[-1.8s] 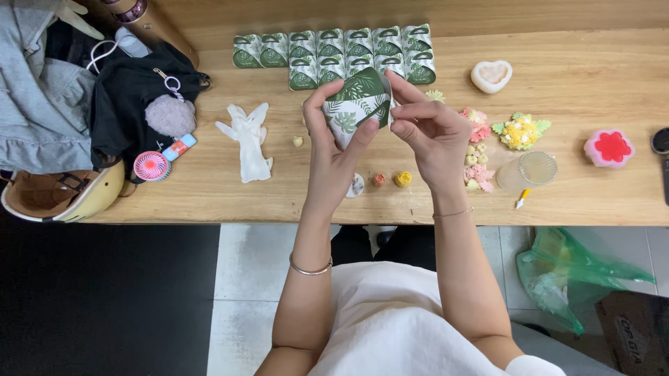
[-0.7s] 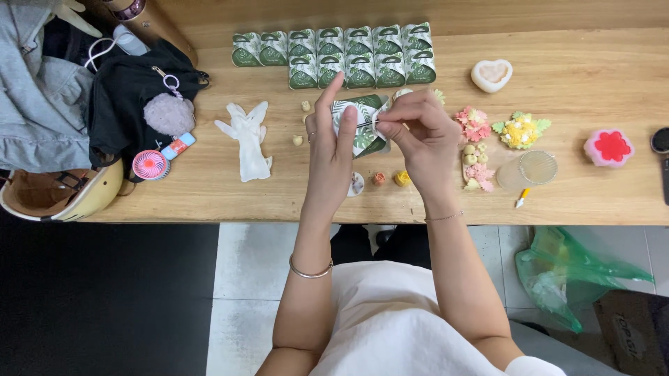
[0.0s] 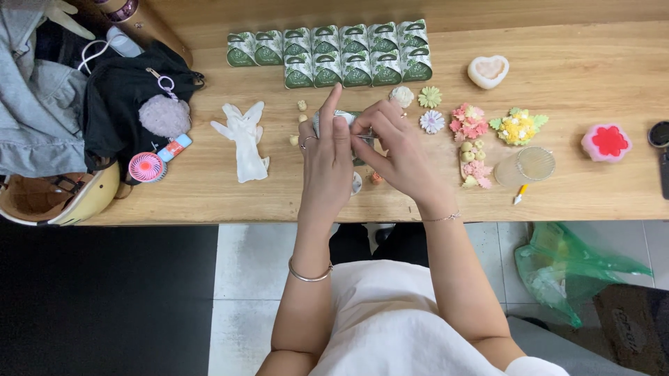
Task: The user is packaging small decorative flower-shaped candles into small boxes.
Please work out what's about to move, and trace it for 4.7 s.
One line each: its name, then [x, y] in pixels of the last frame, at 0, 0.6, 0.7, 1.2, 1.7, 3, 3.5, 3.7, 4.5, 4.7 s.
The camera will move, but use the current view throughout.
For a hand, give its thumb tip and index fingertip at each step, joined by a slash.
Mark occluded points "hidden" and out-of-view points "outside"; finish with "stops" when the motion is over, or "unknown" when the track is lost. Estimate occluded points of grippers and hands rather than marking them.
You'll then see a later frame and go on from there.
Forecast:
green leaf-print gift box: [355, 136] [355, 133] [355, 133] [360, 134] [356, 109] [358, 90] stops
left hand: [340, 119]/[339, 89] [362, 131]/[342, 102] [361, 133]/[343, 104] [363, 136]/[350, 114] [365, 128]/[348, 100] [312, 24]/outside outside outside outside outside
right hand: [353, 142]/[358, 130] [368, 127]/[365, 121] [369, 129]/[365, 122] [369, 126]/[366, 123] [396, 115]/[393, 109] outside outside outside outside outside

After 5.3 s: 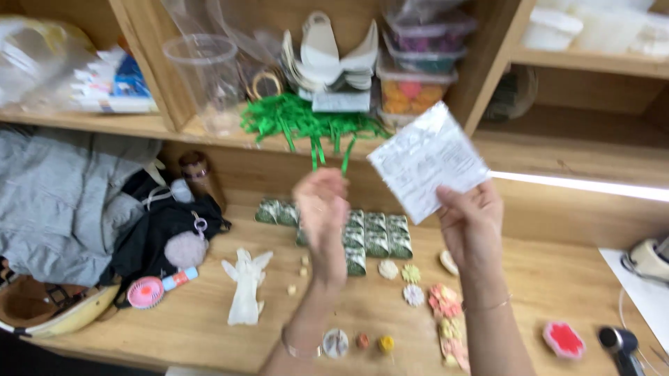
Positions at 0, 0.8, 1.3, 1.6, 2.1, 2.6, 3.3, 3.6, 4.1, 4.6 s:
clear plastic bag with printed card: [429, 162] [365, 362] [372, 358] [363, 355] [381, 342] [379, 362] [352, 336] [353, 337] [363, 318] [343, 249]
lavender and white daisy candle: [414, 296] [414, 296] [414, 296] [414, 296] [414, 296] [414, 296] [412, 302] [407, 307] [410, 258] [416, 239]
left hand: [344, 203]/[325, 175] [368, 362]/[371, 342] [363, 316]/[364, 318] [363, 320]/[366, 324] [379, 340]/[381, 333] outside/[385, 336] [364, 357]/[349, 322] [364, 364]/[348, 325] [374, 349]/[362, 305] [364, 290]/[340, 231]
right hand: [444, 189]/[458, 157] [376, 333]/[374, 323] [385, 327]/[390, 318] [361, 356]/[370, 339] [368, 367]/[366, 352] [380, 374]/[377, 368] [405, 311]/[425, 297] [401, 316]/[419, 306] [403, 270]/[417, 259] [407, 257]/[434, 228]

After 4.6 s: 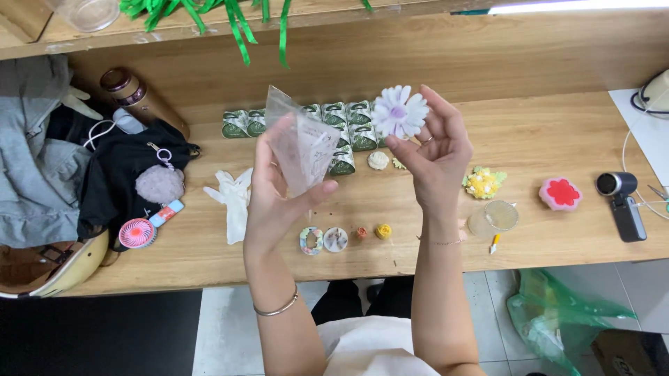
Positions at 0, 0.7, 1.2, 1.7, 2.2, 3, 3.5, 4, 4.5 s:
clear plastic bag with printed card: [301, 144] [310, 163] [322, 167] [324, 168] [325, 169] [329, 170] [336, 176] [343, 185] [342, 184]
lavender and white daisy candle: [399, 112] [403, 133] [432, 112] [415, 113] [407, 121] [402, 151] [397, 151] [385, 159] [368, 168]
left hand: [337, 190]/[296, 121] [340, 204]/[304, 141] [349, 205]/[316, 144] [351, 205]/[317, 145] [352, 205]/[318, 146] [355, 207]/[321, 149] [358, 221]/[325, 150] [365, 230]/[336, 146] [349, 217]/[333, 146]
right hand: [390, 137]/[424, 90] [402, 162]/[428, 102] [452, 130]/[417, 114] [440, 127]/[409, 121] [438, 128]/[400, 116] [391, 163]/[404, 125] [365, 173]/[398, 120] [359, 187]/[387, 125] [355, 196]/[373, 137]

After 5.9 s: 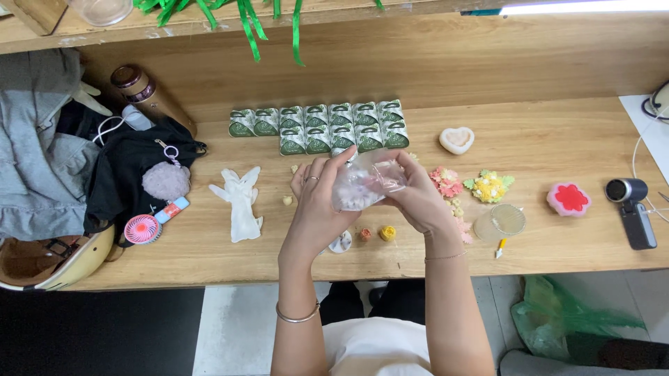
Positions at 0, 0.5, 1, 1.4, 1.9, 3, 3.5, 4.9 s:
clear plastic bag with printed card: [368, 180] [367, 166] [383, 186] [354, 168] [388, 203] [379, 183] [379, 176] [401, 169]
lavender and white daisy candle: [361, 192] [370, 172] [368, 187] [345, 168] [385, 216] [379, 190] [378, 186] [399, 170]
left hand: [363, 211]/[356, 149] [339, 170]/[328, 144] [379, 201]/[371, 174] [358, 186]/[344, 164] [360, 194]/[365, 175] [383, 211]/[361, 154] [381, 198]/[373, 164] [374, 189]/[360, 167]
right hand: [373, 179]/[377, 160] [396, 169]/[395, 149] [387, 182]/[390, 162] [436, 150]/[410, 146] [408, 170]/[410, 157] [404, 164]/[404, 166] [397, 168]/[392, 161] [426, 172]/[417, 152]

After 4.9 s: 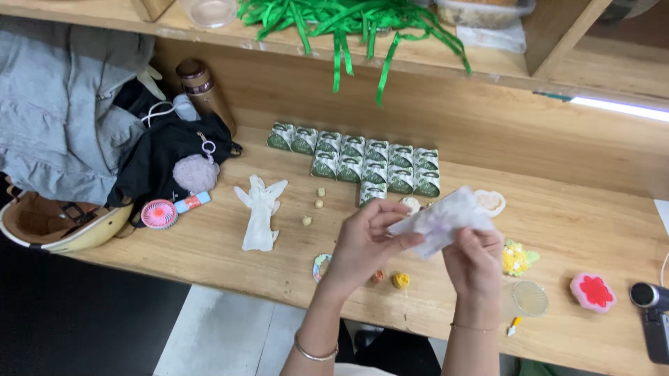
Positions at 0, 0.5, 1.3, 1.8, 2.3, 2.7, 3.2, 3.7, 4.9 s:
clear plastic bag with printed card: [443, 221] [494, 215] [436, 210] [452, 211] [516, 225] [463, 210] [449, 214] [420, 217] [396, 232]
lavender and white daisy candle: [441, 222] [489, 217] [431, 214] [448, 216] [511, 228] [458, 215] [443, 217] [416, 222] hidden
green leaf-print gift box: hidden hidden outside outside [469, 116] [424, 210] [419, 211] [406, 221] [398, 238]
left hand: [417, 235]/[405, 211] [301, 170]/[302, 166] outside outside [445, 210]/[436, 190] [349, 216]/[352, 209] [407, 202]/[411, 198] [388, 206]/[398, 209] [398, 226]/[397, 217]
right hand: [465, 230]/[459, 209] [517, 217]/[509, 199] [453, 209]/[448, 201] [470, 210]/[462, 197] [548, 222]/[523, 191] [483, 213]/[478, 206] [466, 217]/[459, 213] [429, 213]/[429, 210] [395, 286]/[402, 209]

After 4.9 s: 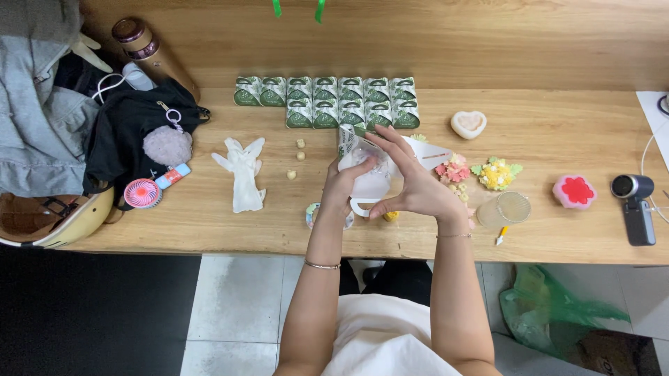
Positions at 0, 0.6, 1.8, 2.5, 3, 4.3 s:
green leaf-print gift box: [371, 170] [373, 150] [380, 156] [380, 153] [379, 144] [364, 141]
left hand: [371, 159]/[370, 150] [357, 152]/[370, 143] [369, 146]/[366, 141] [376, 146]/[372, 144] [371, 146]/[350, 121] [361, 140]/[341, 119]
right hand: [370, 219]/[367, 136] [379, 156]/[378, 145] [374, 155]/[373, 132] [389, 148]/[391, 134] [406, 137]/[411, 125] [394, 144]/[391, 137]

